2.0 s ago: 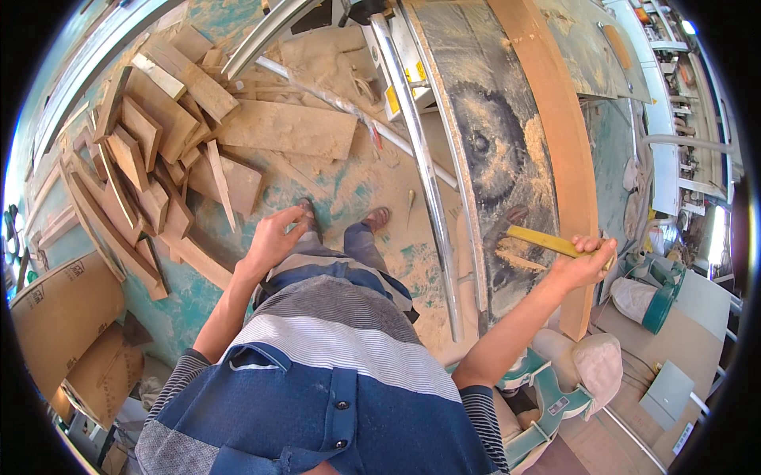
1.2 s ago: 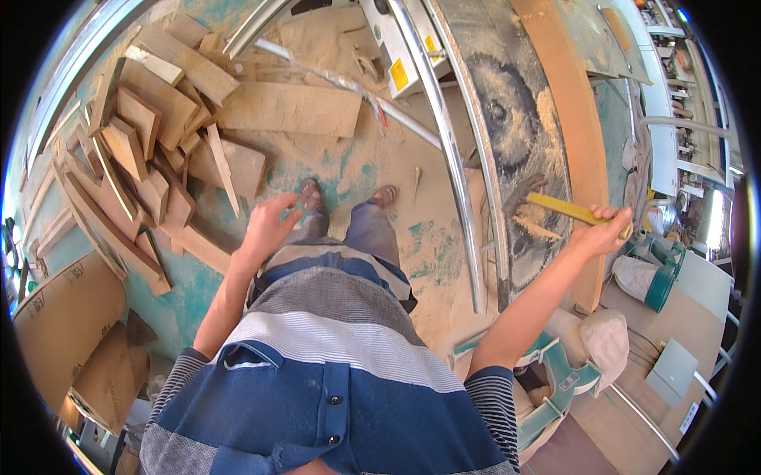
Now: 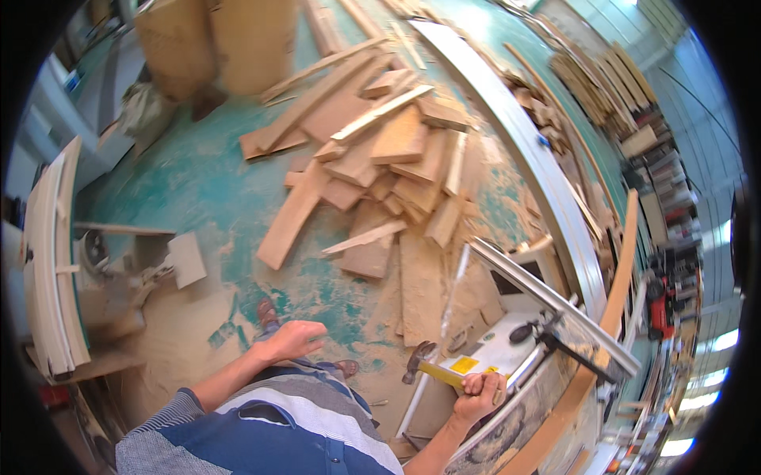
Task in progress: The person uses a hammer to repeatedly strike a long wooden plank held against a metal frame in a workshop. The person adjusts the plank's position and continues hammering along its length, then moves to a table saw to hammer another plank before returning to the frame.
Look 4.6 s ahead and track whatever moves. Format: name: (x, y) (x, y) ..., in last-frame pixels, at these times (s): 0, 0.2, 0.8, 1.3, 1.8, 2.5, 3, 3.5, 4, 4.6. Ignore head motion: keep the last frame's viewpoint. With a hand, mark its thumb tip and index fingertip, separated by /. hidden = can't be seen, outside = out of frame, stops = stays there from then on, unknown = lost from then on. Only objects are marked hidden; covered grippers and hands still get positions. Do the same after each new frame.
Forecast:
claw hammer with yellow handle: (444, 374) (387, 344) hidden hidden hidden hidden hidden hidden hidden hidden
left hand: (322, 344)/(323, 333) (264, 307)/(263, 298) (204, 256)/(201, 251) (179, 218)/(177, 218) (157, 143)/(157, 143) (185, 93)/(184, 95) (227, 41)/(227, 41) (267, 16)/(269, 18) outside (324, 8)/(322, 10)
right hand: (494, 373)/(483, 383) (417, 322)/(412, 330) (339, 276)/(339, 283) (313, 218)/(319, 223) (267, 179)/(267, 188) (285, 122)/(284, 129) (294, 77)/(292, 82) (285, 77)/(280, 80) (343, 56)/(340, 59) (356, 36)/(356, 39)

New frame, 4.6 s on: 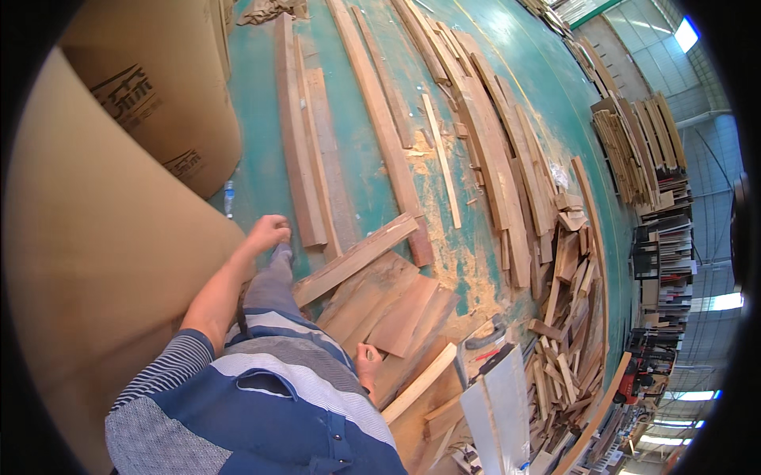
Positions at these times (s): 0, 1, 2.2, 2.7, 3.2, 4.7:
left hand: (286, 232)/(282, 231) (281, 170)/(276, 168) (444, 102)/(443, 101) (495, 151)/(493, 149) (490, 145)/(489, 145) (549, 309)/(548, 307)
right hand: (359, 344)/(359, 348) (400, 221)/(396, 226) (446, 195)/(437, 198) (453, 190)/(450, 187) (470, 225)/(464, 224) (508, 338)/(507, 336)

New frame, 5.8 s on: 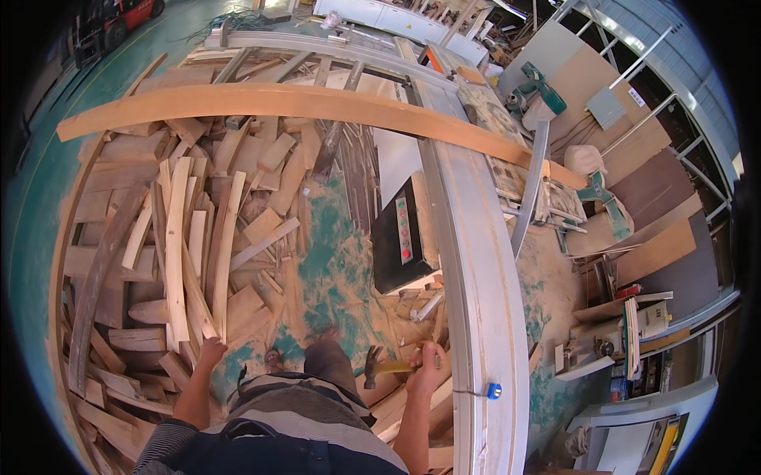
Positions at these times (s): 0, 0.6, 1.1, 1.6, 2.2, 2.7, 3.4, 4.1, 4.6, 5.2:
claw hammer with yellow handle: (392, 367) (443, 137) (466, 166) (480, 186) (492, 249) (505, 192) stops
long wooden plank: (351, 107) (351, 107) (351, 107) (351, 107) (418, 128) (431, 128) (425, 125) (418, 131) (424, 128) (423, 126)
left hand: (225, 348)/(221, 343) (282, 300)/(276, 304) (268, 201)/(260, 204) (357, 121)/(355, 98) (395, 128)/(391, 113) (391, 116)/(384, 110) (371, 131)/(377, 111) (362, 132)/(367, 113) (379, 127)/(386, 119) (380, 125)/(385, 119)
right hand: (429, 344)/(422, 350) (494, 158)/(484, 165) (525, 139)/(523, 141) (533, 191)/(524, 195) (529, 253)/(529, 257) (453, 149)/(458, 142) (411, 120)/(415, 118) (408, 120)/(411, 121) (413, 133)/(416, 120) (413, 129)/(415, 116)

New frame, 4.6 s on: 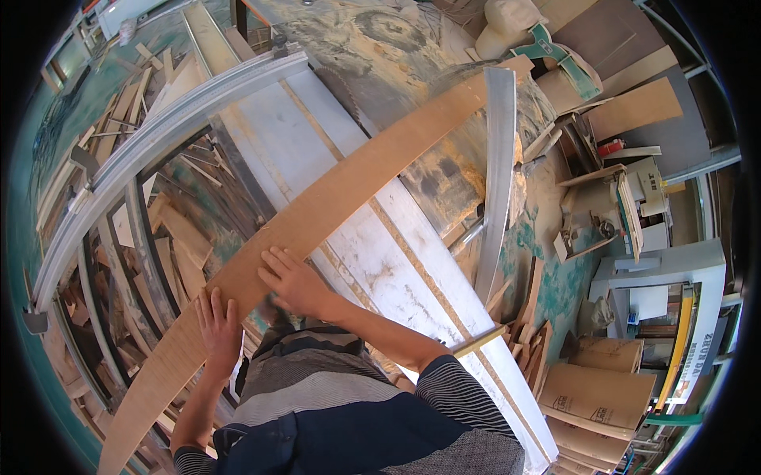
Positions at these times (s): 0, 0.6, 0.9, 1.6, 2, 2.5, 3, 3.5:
long wooden plank: (283, 241) (278, 240) (280, 227) (244, 227) (209, 265) (167, 332) (168, 352) (170, 354)
left hand: (232, 319)/(229, 305) (230, 309)/(228, 296) (221, 320)/(218, 286) (201, 304)/(201, 257) (217, 288)/(204, 266) (222, 278)/(216, 261) (220, 318)/(214, 297) (217, 321)/(206, 297)
right hand: (277, 296)/(263, 268) (271, 278)/(256, 264) (261, 265)/(252, 256) (238, 232)/(232, 228) (257, 230)/(242, 223) (304, 199)/(284, 188) (295, 237)/(277, 227) (278, 247)/(248, 231)

